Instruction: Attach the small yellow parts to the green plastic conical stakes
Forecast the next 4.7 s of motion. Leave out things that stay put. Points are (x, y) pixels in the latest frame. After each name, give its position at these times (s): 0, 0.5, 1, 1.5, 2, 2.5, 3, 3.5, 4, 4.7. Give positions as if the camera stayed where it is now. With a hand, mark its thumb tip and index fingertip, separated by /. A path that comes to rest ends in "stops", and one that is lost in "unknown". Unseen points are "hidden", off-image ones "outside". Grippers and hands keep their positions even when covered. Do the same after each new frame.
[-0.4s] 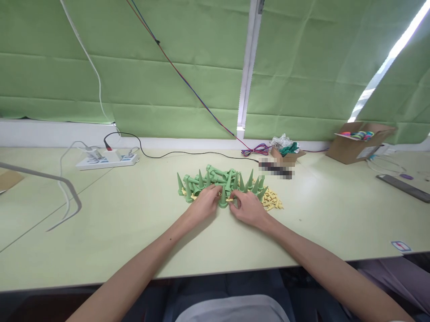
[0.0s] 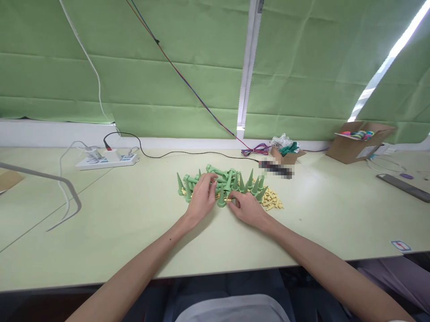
small yellow plastic part: (228, 201) (228, 198) (228, 197) (227, 196) (230, 193) (234, 188) (232, 190) (231, 194) (230, 196) (227, 197)
left hand: (215, 183)/(219, 179) (220, 185)/(225, 181) (226, 189)/(225, 191) (227, 189)/(225, 190) (224, 186)/(221, 183) (228, 191)/(223, 188) (227, 193)/(227, 198) (221, 183)/(220, 188) (223, 184)/(221, 189) (225, 188)/(223, 193)
right hand: (230, 202)/(228, 201) (228, 197)/(227, 194) (229, 195)/(227, 196) (228, 199)/(226, 196) (230, 194)/(230, 196) (235, 189)/(235, 190) (232, 193)/(233, 195) (230, 197)/(230, 198) (232, 198)/(230, 199) (228, 200)/(228, 202)

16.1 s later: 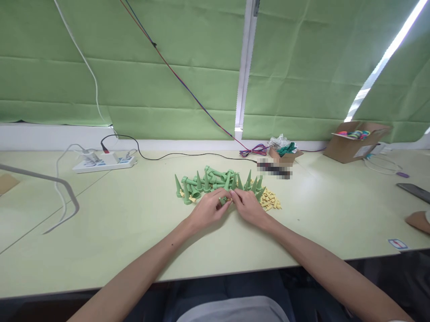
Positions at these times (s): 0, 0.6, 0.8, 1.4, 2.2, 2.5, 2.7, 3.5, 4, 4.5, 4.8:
green plastic conical stake: (223, 199) (223, 201) (223, 203) (224, 205) (223, 205) (221, 206) (222, 206) (222, 207) (222, 206) (221, 202) (211, 190)
left hand: (229, 202)/(233, 202) (229, 202)/(232, 202) (228, 203)/(230, 205) (229, 204)/(230, 206) (229, 204)/(229, 206) (229, 204)/(230, 207) (229, 204)/(230, 208) (229, 204)/(230, 209) (228, 204)/(230, 209) (229, 202)/(230, 207) (223, 190)/(222, 186)
right hand: (231, 191)/(237, 204) (230, 191)/(238, 205) (231, 191)/(240, 205) (232, 192)/(241, 206) (230, 192)/(241, 211) (229, 192)/(241, 211) (229, 193)/(241, 212) (230, 192)/(240, 211) (230, 192)/(241, 206) stops

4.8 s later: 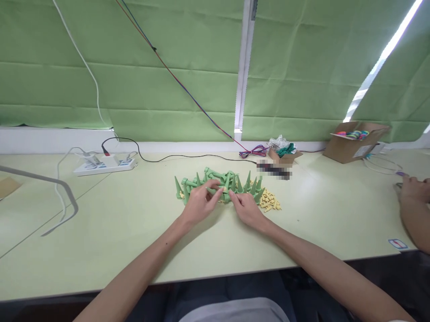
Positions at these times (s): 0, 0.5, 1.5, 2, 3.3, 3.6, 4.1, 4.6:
green plastic conical stake: (211, 191) (203, 187) (201, 188) hidden hidden hidden hidden hidden
left hand: (223, 191)/(221, 187) (212, 184)/(211, 189) (208, 184)/(205, 190) (216, 189)/(217, 190) (227, 206)/(225, 197) (225, 207)/(228, 195) stops
right hand: (229, 192)/(241, 206) (226, 196)/(238, 209) (225, 197)/(238, 210) (224, 200)/(236, 211) (245, 188)/(243, 181) (245, 186)/(243, 183) (236, 172)/(235, 172) (240, 172)/(238, 175)

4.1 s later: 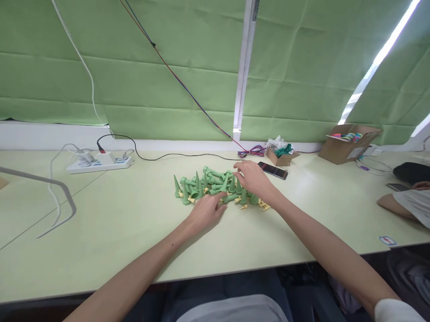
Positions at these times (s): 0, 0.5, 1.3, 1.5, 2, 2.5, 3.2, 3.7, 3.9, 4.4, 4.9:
green plastic conical stake: (239, 186) (239, 186) (240, 179) (231, 185) (223, 194) hidden hidden hidden hidden hidden hidden
left hand: (224, 205)/(228, 198) (225, 205)/(228, 196) (227, 200)/(228, 196) (228, 193)/(225, 189) (228, 205)/(215, 206) (214, 181)/(212, 189) (213, 181)/(210, 190) (215, 183)/(211, 194) stops
right hand: (235, 172)/(234, 172) (239, 171)/(237, 175) (243, 164)/(239, 168) (233, 168)/(229, 174) (227, 180)/(229, 185) (224, 208)/(222, 204) (224, 205)/(221, 199) (222, 200)/(221, 201) (221, 198)/(221, 202) (221, 203)/(220, 205) (221, 204)/(219, 204)

